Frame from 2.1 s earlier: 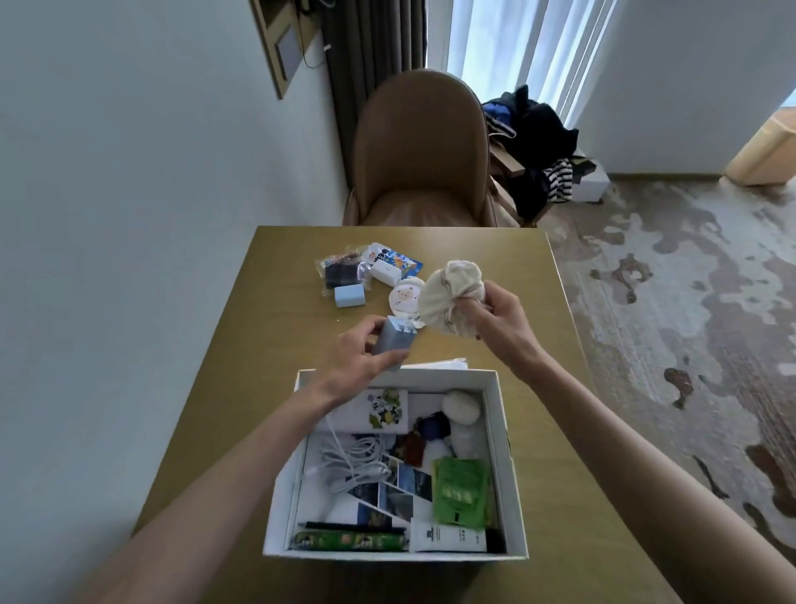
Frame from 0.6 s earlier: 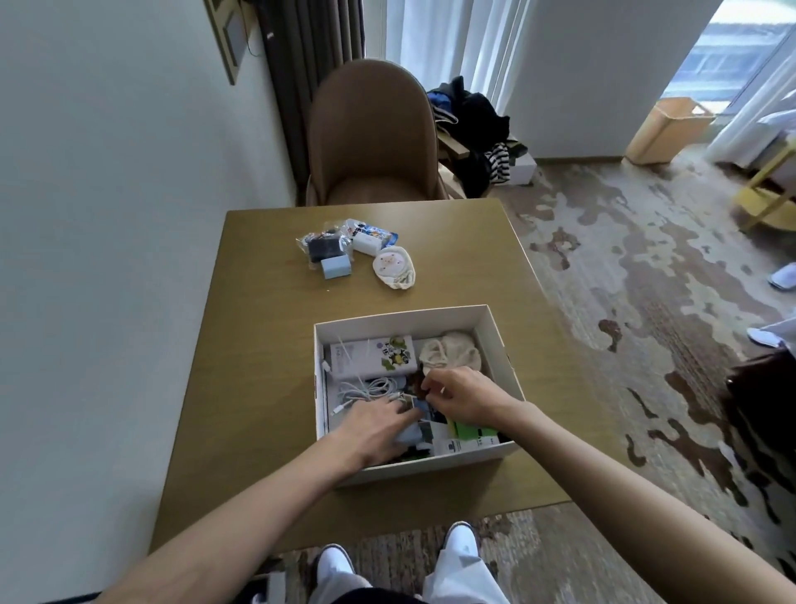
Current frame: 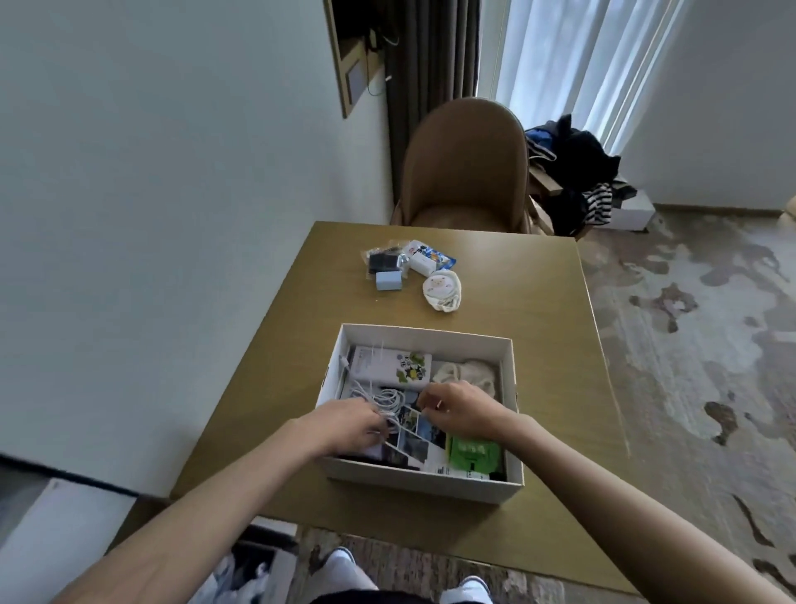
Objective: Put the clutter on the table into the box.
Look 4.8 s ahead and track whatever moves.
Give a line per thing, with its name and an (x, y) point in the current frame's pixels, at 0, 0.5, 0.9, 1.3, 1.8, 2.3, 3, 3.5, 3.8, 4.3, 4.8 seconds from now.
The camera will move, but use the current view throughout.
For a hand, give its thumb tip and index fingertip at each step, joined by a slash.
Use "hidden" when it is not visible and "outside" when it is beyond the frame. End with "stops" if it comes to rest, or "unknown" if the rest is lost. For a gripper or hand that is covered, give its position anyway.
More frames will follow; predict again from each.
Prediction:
small light blue box: (388, 280) (388, 280) (388, 280) (395, 279) (397, 286) (404, 309) (390, 401) (426, 439) (420, 451) (405, 448) (405, 448)
cream baby mitten with pig face: (442, 290) (442, 290) (442, 290) (440, 296) (446, 273) (457, 338) (448, 397) (461, 390) (460, 388) (467, 398) (467, 398)
left hand: (384, 435)/(387, 432) (377, 304)/(385, 305) (382, 281)/(388, 281) (389, 284)/(396, 267) (396, 291)/(399, 274) (415, 326)/(408, 293) (394, 417)/(397, 382) (429, 449)/(437, 421) (420, 456)/(435, 431) (403, 362)/(415, 352) (365, 286)/(370, 282)
right hand: (424, 411)/(424, 409) (436, 307)/(433, 308) (448, 288)/(457, 288) (444, 287)/(458, 292) (452, 265)/(456, 270) (473, 325)/(471, 314) (442, 407)/(435, 370) (458, 428)/(457, 405) (453, 426)/(453, 401) (469, 367)/(463, 356) (446, 289)/(440, 288)

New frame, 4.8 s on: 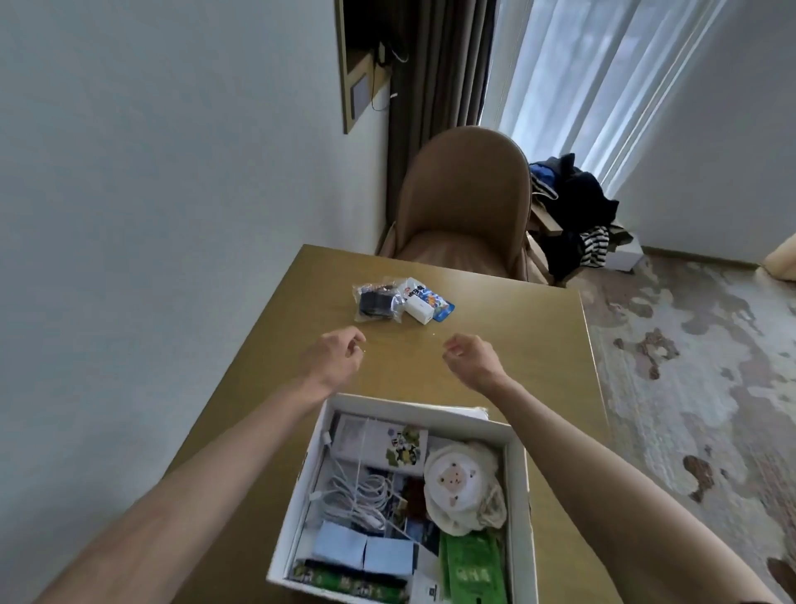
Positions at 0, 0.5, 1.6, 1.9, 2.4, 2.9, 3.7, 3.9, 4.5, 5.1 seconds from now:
dark item in clear plastic bag: (377, 301) (381, 302) (352, 344) (350, 426) (349, 446) (374, 454) (475, 479) (480, 472) (465, 471) (465, 471)
white charger block: (419, 309) (415, 304) (423, 397) (391, 505) (337, 561) (327, 562) stops
long white wrapped case: (448, 410) (448, 410) (448, 410) (448, 410) (448, 410) (448, 410) (448, 410) (448, 410) (448, 410) (398, 397)
black comb: (345, 410) (345, 410) hidden hidden hidden hidden hidden hidden hidden (382, 402)
left hand: (357, 346)/(363, 340) (373, 318)/(366, 287) (358, 380)/(353, 310) (351, 475)/(351, 392) (339, 488)/(347, 417) (357, 492)/(376, 426) (469, 502)/(487, 457) (471, 492)/(494, 446) (378, 346)/(387, 333) (363, 401)/(369, 378)
right hand: (449, 354)/(441, 351) (414, 308)/(423, 298) (418, 415)/(426, 401) (386, 530)/(405, 515) (334, 577)/(357, 569) (390, 516)/(385, 511) (526, 470)/(524, 446) (530, 467)/(524, 453) (444, 374)/(439, 357) (420, 404)/(415, 388)

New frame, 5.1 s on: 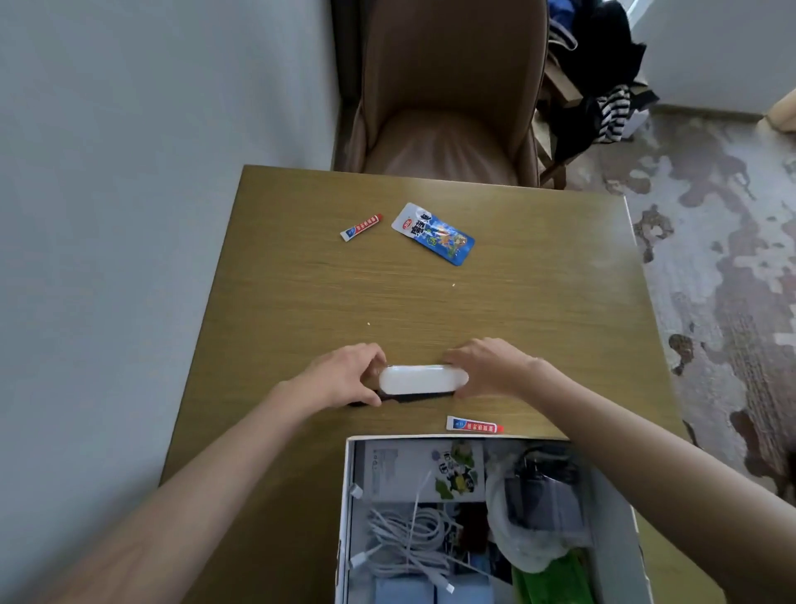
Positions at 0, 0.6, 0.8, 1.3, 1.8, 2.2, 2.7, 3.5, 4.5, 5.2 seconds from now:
long white wrapped case: (423, 379) (521, 337) (564, 355) (512, 457) (459, 458) (472, 449) stops
black comb: (408, 397) (397, 361) (381, 347) (332, 448) (342, 456) (458, 501) (464, 573) (453, 603) stops
mini toothpaste tube: (474, 426) (474, 426) (474, 426) (474, 426) (474, 426) (474, 426) (474, 426) (474, 426) (474, 426) (434, 308)
left hand: (383, 401)/(384, 365) (372, 396)/(374, 384) (348, 377)/(352, 374) (290, 540)/(303, 521) (274, 532)/(291, 537) (391, 548)/(393, 562) outside/(406, 591) (406, 498)/(404, 485) (387, 363)/(390, 368) (366, 256)/(365, 237)
right hand: (454, 389)/(442, 365) (506, 342)/(519, 356) (552, 369)/(548, 371) (513, 469)/(500, 441) (488, 461)/(467, 438) (546, 543)/(536, 495) outside (528, 482)/(520, 473) (455, 415)/(451, 396) (442, 307)/(450, 309)

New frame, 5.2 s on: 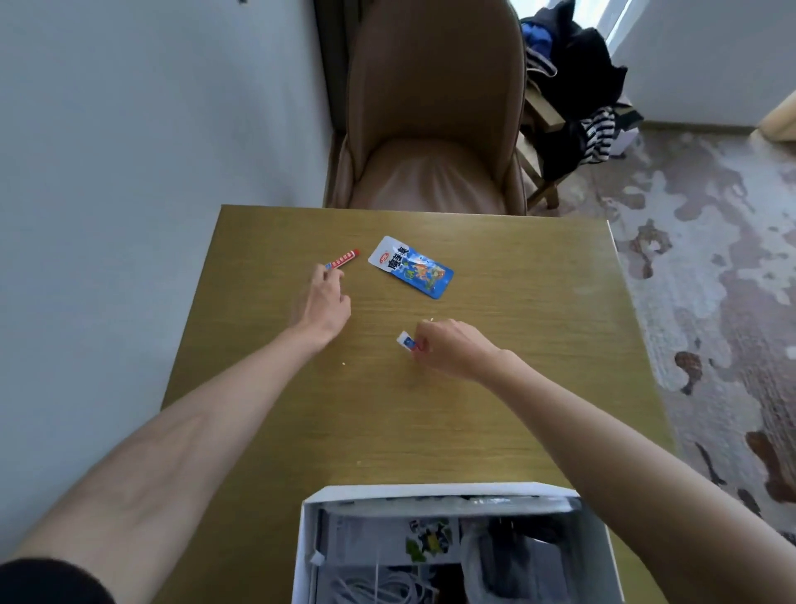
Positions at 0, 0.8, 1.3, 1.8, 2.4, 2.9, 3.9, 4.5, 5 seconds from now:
mini toothpaste tube: (412, 344) (485, 381) outside outside outside outside outside hidden hidden
mini toothpaste tube: (341, 260) (379, 414) outside outside outside outside outside hidden hidden
blue snack packet: (410, 266) (410, 266) (410, 266) (410, 266) (410, 266) (410, 266) (434, 301) (438, 516) (474, 495)
left hand: (339, 294)/(339, 274) (381, 449)/(391, 426) outside outside outside (341, 402)/(362, 392) (372, 504)/(375, 498) outside/(283, 565) outside/(291, 589)
right hand: (417, 345)/(426, 346) (504, 403)/(479, 400) outside outside outside (440, 357)/(437, 350) (459, 337)/(468, 337) outside outside

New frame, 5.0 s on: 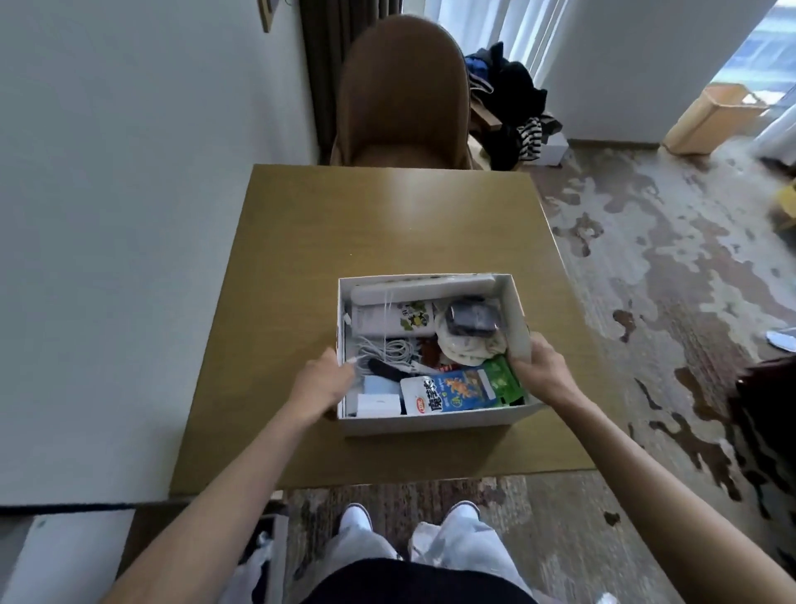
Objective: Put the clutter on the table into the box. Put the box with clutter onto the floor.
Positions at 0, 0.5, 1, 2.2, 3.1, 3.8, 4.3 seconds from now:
white cardboard box: (434, 352) (431, 354) (534, 340) (733, 232) (694, 107) (619, 81) (585, 108)
left hand: (351, 359)/(329, 352) (345, 355)/(332, 356) (445, 354)/(439, 349) (673, 220)/(663, 220) (652, 106)/(646, 110) (599, 74)/(593, 76) (563, 105)/(559, 107)
right hand: (512, 357)/(516, 341) (511, 354)/(519, 361) (604, 323)/(606, 330) outside (738, 115)/(743, 112) (643, 91)/(645, 95) (608, 113)/(612, 116)

